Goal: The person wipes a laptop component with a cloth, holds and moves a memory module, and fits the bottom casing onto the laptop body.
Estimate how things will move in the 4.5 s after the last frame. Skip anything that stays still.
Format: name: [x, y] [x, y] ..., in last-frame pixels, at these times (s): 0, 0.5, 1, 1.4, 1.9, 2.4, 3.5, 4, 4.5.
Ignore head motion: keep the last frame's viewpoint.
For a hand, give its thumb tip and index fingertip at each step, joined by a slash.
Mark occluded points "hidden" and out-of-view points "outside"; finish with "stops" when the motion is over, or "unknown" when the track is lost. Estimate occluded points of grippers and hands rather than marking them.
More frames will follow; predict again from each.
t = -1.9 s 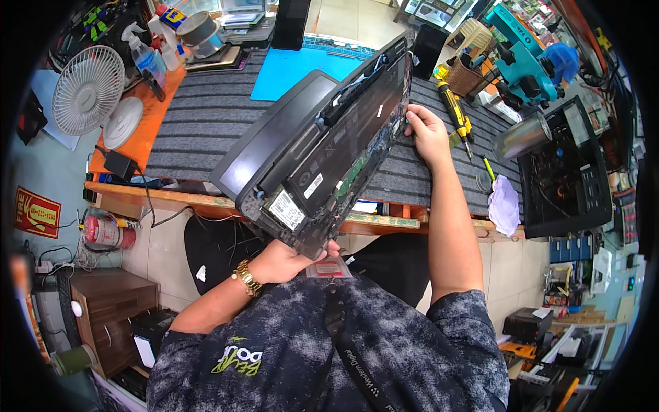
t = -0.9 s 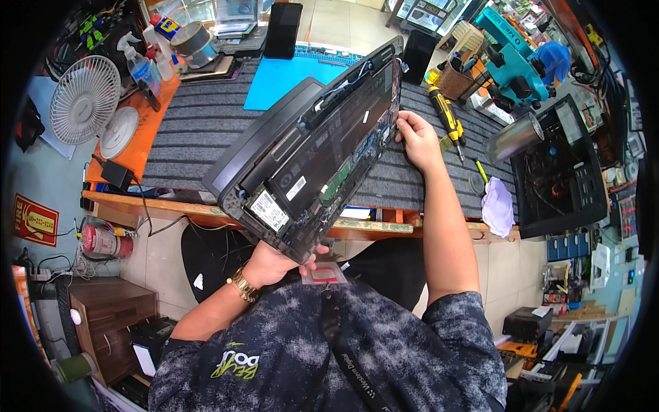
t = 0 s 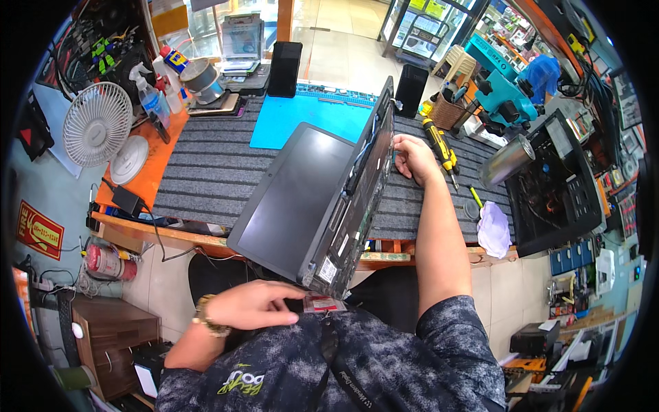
left hand: [296, 320]/[301, 302] [257, 102]/[263, 111] [274, 124]/[271, 137] stops

